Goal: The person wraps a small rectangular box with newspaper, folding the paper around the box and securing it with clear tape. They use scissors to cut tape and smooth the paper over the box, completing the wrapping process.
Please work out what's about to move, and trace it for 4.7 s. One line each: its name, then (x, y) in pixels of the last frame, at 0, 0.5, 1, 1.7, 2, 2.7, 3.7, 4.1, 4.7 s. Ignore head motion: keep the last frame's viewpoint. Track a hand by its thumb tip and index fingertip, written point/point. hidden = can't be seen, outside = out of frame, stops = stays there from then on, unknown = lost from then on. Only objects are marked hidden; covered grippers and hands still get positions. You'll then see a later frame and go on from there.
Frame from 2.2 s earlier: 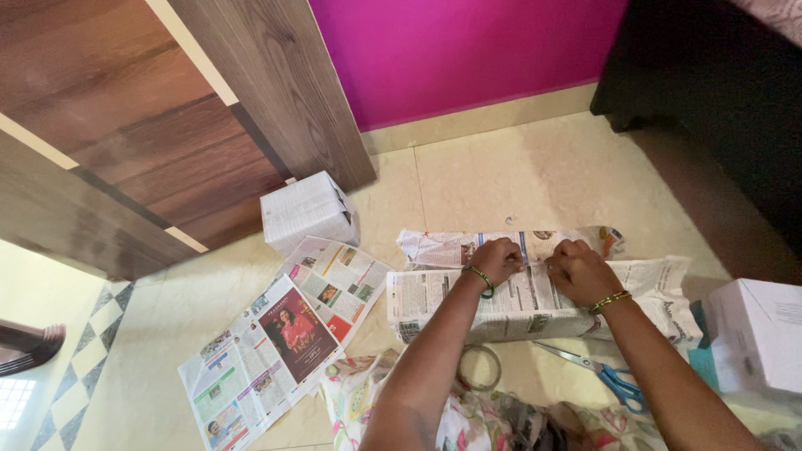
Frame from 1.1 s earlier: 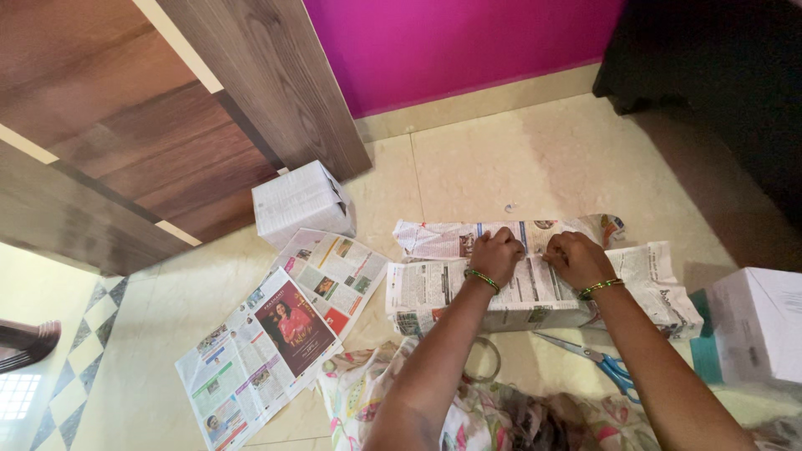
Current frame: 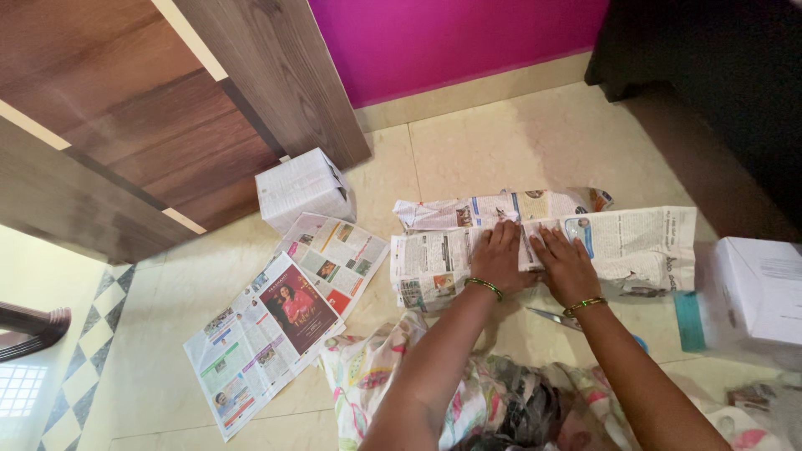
roll of clear tape: (474, 334) (474, 334) (501, 327) (559, 253) (554, 237) (540, 235) (535, 241) (528, 241) (516, 240)
left hand: (541, 280)/(514, 225) (532, 272)/(511, 215) (536, 251)/(520, 215) (512, 221)/(519, 231) (516, 225)/(523, 229) (528, 240)/(530, 234) (526, 249)/(525, 243) (522, 246)/(521, 244) (518, 239)/(511, 242)
right hand: (542, 275)/(534, 238) (500, 307)/(507, 303) (515, 314)/(517, 307) (568, 255)/(574, 250) (565, 247)/(565, 252) (541, 252)/(541, 262) (540, 226)/(550, 233) (536, 224)/(549, 227) (529, 218)/(533, 222)

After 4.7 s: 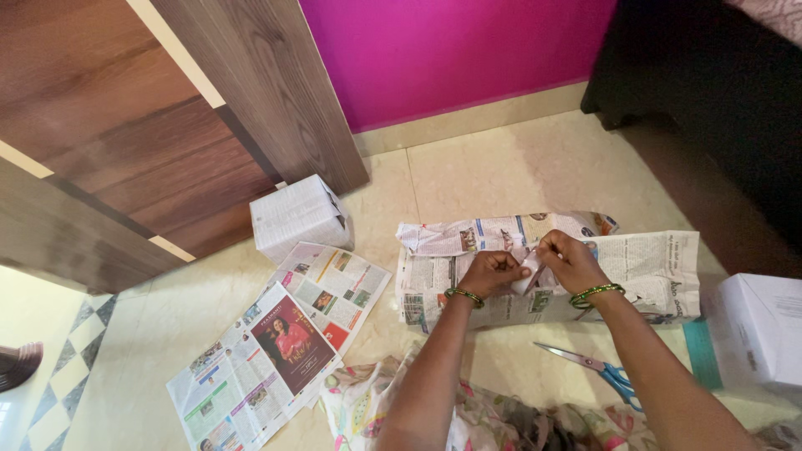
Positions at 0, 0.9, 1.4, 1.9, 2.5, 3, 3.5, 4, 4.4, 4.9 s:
roll of clear tape: (528, 274) (538, 287) (548, 331) (583, 367) (582, 362) (549, 348) (501, 322) (497, 313) (503, 319) (510, 321)
blue-handled scissors: (599, 367) (599, 367) (599, 367) (599, 367) (615, 370) (628, 375) (641, 324) (608, 339) (614, 343) (614, 349)
left hand: (527, 272)/(520, 275) (552, 273)/(552, 252) (564, 299)/(564, 302) (610, 339)/(606, 342) (600, 327)/(602, 339) (566, 309)/(566, 323) (508, 282)/(514, 294) (505, 273)/(514, 278) (521, 281)/(528, 287) (530, 281)/(540, 290)
right hand: (539, 252)/(543, 255) (562, 244)/(560, 251) (569, 275)/(568, 277) (625, 346)/(627, 341) (632, 373)/(628, 371) (659, 394)/(656, 378) (668, 365)/(653, 337) (626, 372)/(625, 362) (637, 380)/(635, 370) (637, 381)/(638, 377)

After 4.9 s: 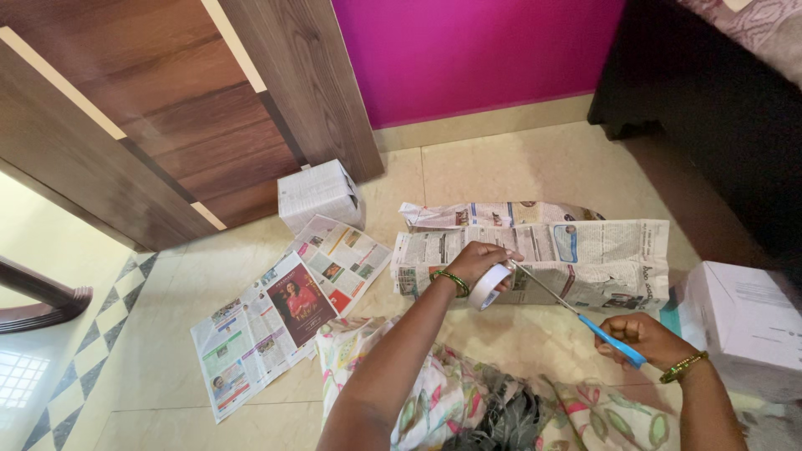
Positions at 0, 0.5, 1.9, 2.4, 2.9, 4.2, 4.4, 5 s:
roll of clear tape: (490, 287) (491, 293) (494, 295) (510, 313) (522, 319) (544, 304) (539, 312) (533, 328)
blue-handled scissors: (579, 316) (577, 316) (594, 320) (610, 264) (591, 259) (628, 232) (634, 235) (634, 239)
left hand: (509, 252)/(519, 261) (512, 255)/(521, 265) (515, 260)/(515, 263) (536, 279)/(536, 283) (543, 288)/(544, 294) (571, 311)/(573, 293) (568, 312)/(568, 301) (565, 308)/(571, 304)
right hand: (600, 349)/(603, 347) (596, 349)/(600, 352) (618, 356)/(621, 351) (584, 304)/(591, 292) (560, 292)/(571, 284) (589, 275)/(600, 260) stops

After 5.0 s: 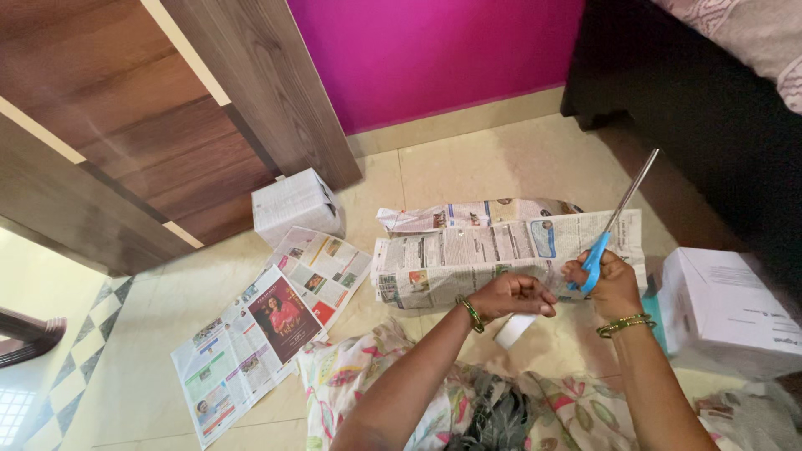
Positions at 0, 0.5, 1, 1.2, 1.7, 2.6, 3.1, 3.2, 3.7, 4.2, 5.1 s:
roll of clear tape: (515, 328) (509, 322) (491, 313) (484, 311) (480, 310) (483, 315) (484, 316) (483, 315) (462, 317) (476, 320) (522, 332)
blue-handled scissors: (606, 233) (600, 233) (589, 282) (594, 309) (595, 318) (575, 320) (575, 322) (577, 325) (579, 338) (562, 327) (557, 328)
left hand: (544, 307)/(551, 302) (541, 274)/(552, 284) (516, 261)/(529, 268) (509, 260)/(520, 265) (506, 260)/(519, 264) (512, 269)/(524, 279) (515, 266)/(529, 273) (513, 264)/(527, 269) (492, 269)/(504, 273) (498, 271)/(510, 272) (502, 266)/(511, 265)
right hand: (571, 272)/(580, 261) (569, 267)/(574, 262) (609, 309)/(615, 323) (621, 336)/(626, 343) (623, 341)/(632, 350) (600, 345)/(609, 351) (600, 350)/(607, 354) (607, 358)/(611, 357) (606, 370)/(607, 354) (585, 343)/(585, 335) (524, 349)/(532, 343)

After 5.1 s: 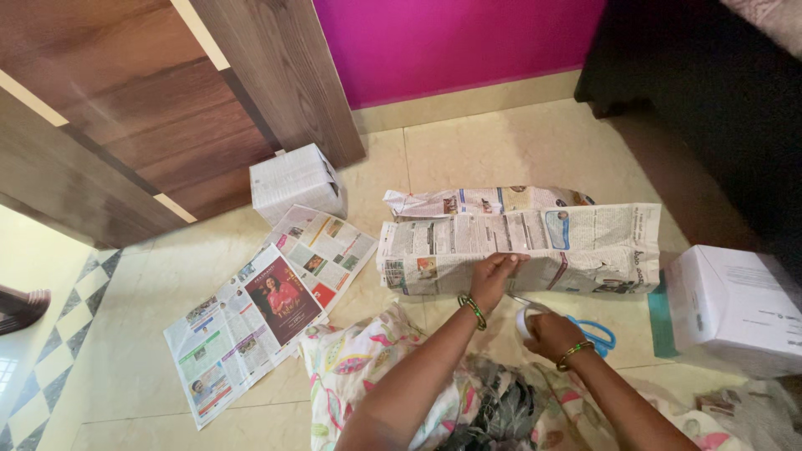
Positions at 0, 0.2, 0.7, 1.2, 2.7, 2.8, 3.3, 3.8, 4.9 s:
roll of clear tape: (530, 324) (548, 333) stops
strip of clear tape: (515, 258) (513, 262) (526, 255) (513, 240) (461, 220) (461, 220) (523, 204) (529, 206) (515, 216)
left hand: (515, 258)/(524, 257) (508, 262)/(521, 263) (511, 262)/(523, 265) (507, 249)/(502, 237) (431, 225)/(428, 222) (432, 228)/(427, 224) (482, 229)/(476, 220) (480, 217)/(473, 218) (495, 235)/(490, 221)
right hand: (529, 341)/(538, 335) (539, 352)/(539, 343) (533, 253)/(530, 249) (526, 238)/(528, 242) (498, 219)/(503, 205) (499, 223)/(503, 208) (527, 211)/(537, 192) (529, 218)/(533, 200) (511, 229)/(522, 198)

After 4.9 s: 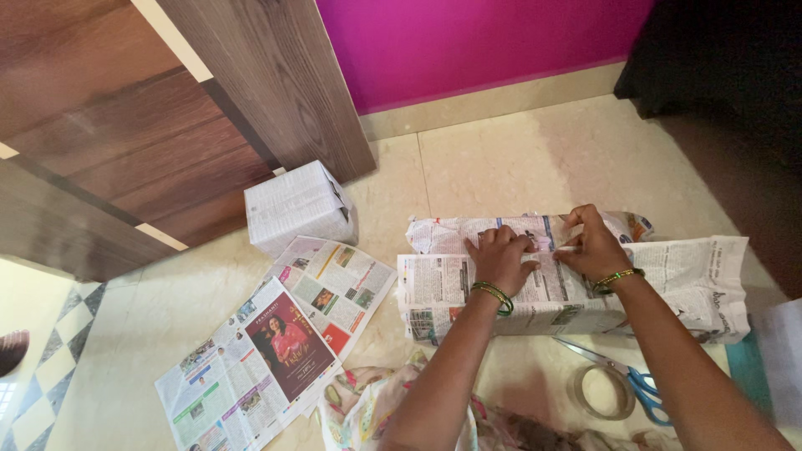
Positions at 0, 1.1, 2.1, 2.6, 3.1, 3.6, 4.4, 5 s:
strip of clear tape: (560, 243) (558, 244) (554, 237) (552, 241) (558, 241) (562, 256) (568, 257) (578, 251)
left hand: (537, 268)/(531, 250) (545, 272)/(540, 244) (546, 273)/(543, 244) (547, 274)/(544, 237) (547, 272)/(543, 237) (535, 253)/(536, 250) (554, 267)/(555, 237) (548, 256)/(554, 245)
right hand: (556, 258)/(569, 222) (562, 251)/(577, 221) (557, 244)/(573, 219) (553, 246)/(568, 222) (560, 253)/(574, 225) (565, 269)/(568, 244) (573, 270)/(576, 246) (582, 263)/(589, 245)

